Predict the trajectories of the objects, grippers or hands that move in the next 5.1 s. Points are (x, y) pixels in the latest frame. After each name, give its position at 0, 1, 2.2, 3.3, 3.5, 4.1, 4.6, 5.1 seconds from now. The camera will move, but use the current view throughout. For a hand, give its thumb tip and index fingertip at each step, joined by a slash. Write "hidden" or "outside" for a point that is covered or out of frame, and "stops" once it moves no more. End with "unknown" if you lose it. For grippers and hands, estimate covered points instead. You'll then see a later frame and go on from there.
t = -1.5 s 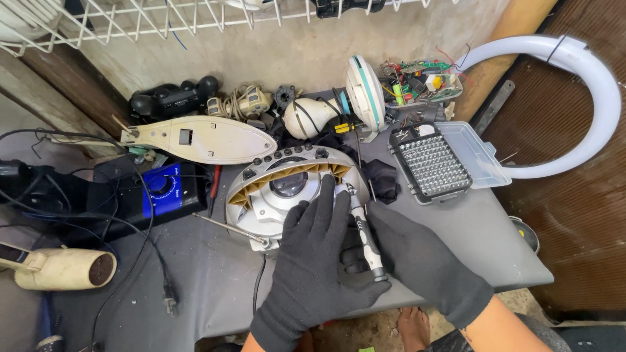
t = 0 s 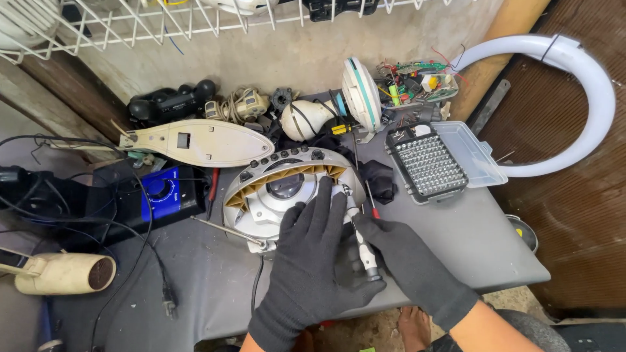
right hand: (357, 213)/(350, 243) (355, 210)/(344, 232) (359, 212)/(346, 235) (356, 213)/(350, 247) (368, 203)/(345, 227) (364, 218)/(348, 219) (360, 213)/(346, 237) (359, 212)/(351, 244)

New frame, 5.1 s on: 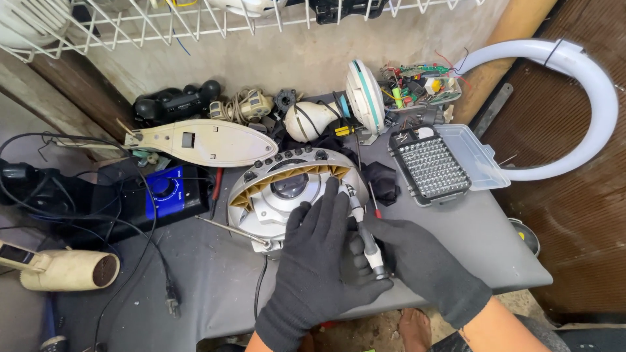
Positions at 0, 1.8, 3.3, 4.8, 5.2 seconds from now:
white and grey precision screwdriver: (367, 238) (366, 233) (368, 233) (349, 243) (353, 240)
left hand: (391, 281)/(346, 196) (388, 274)/(346, 194) (391, 270)/(349, 190) (366, 294)/(328, 190) (371, 287)/(323, 184)
right hand: (362, 213)/(353, 244) (381, 212)/(361, 203) (362, 210)/(352, 235) (356, 220)/(369, 244) (343, 217)/(353, 247)

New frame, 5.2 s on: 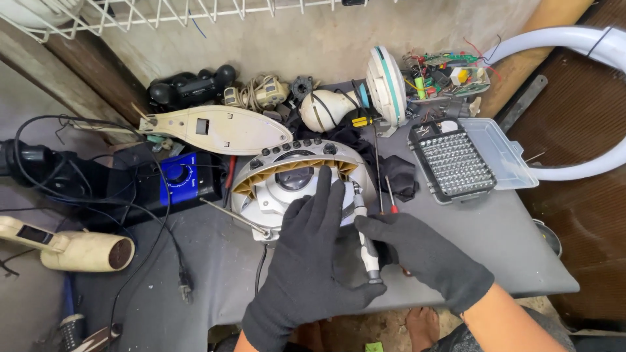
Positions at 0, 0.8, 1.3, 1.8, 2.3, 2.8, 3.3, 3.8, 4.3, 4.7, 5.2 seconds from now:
left hand: (382, 290)/(337, 182) (381, 284)/(348, 181) (380, 284)/(348, 180) (381, 289)/(349, 185) (380, 285)/(351, 186) (381, 284)/(349, 183) (379, 285)/(342, 186) (379, 287)/(340, 184) (380, 283)/(349, 186) stops
right hand: (355, 216)/(365, 247) (362, 215)/(350, 237) (360, 215)/(354, 239) (362, 213)/(354, 237) (363, 216)/(358, 222) (363, 216)/(351, 230) (362, 216)/(354, 234) (360, 216)/(354, 246) (366, 218)/(345, 235) (367, 219)/(350, 225) (358, 211)/(355, 239)

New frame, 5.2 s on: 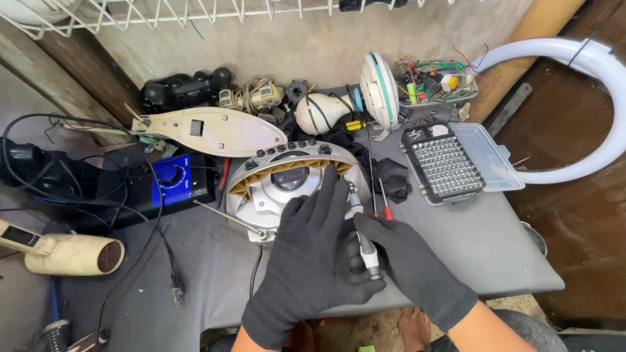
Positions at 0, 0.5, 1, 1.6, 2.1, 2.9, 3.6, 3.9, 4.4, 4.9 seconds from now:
right hand: (357, 211)/(353, 239) (358, 214)/(355, 236) (356, 218)/(353, 236) (355, 217)/(359, 241) (359, 216)/(356, 238) (367, 218)/(347, 234) (361, 216)/(355, 236) (377, 215)/(354, 217) (370, 208)/(349, 218) (365, 218)/(346, 239)

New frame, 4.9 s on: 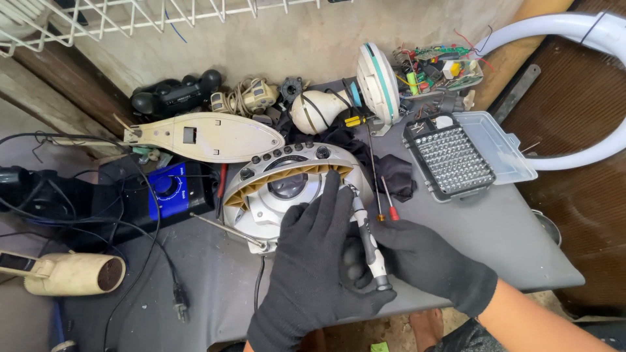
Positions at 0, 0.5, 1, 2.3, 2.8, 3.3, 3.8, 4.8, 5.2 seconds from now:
right hand: (368, 222)/(349, 245) (371, 226)/(367, 251) (366, 219)/(356, 244) (379, 248)/(357, 230) (386, 218)/(362, 216) (375, 230)/(355, 236) (382, 224)/(356, 228) (372, 222)/(365, 240) (377, 219)/(355, 227)

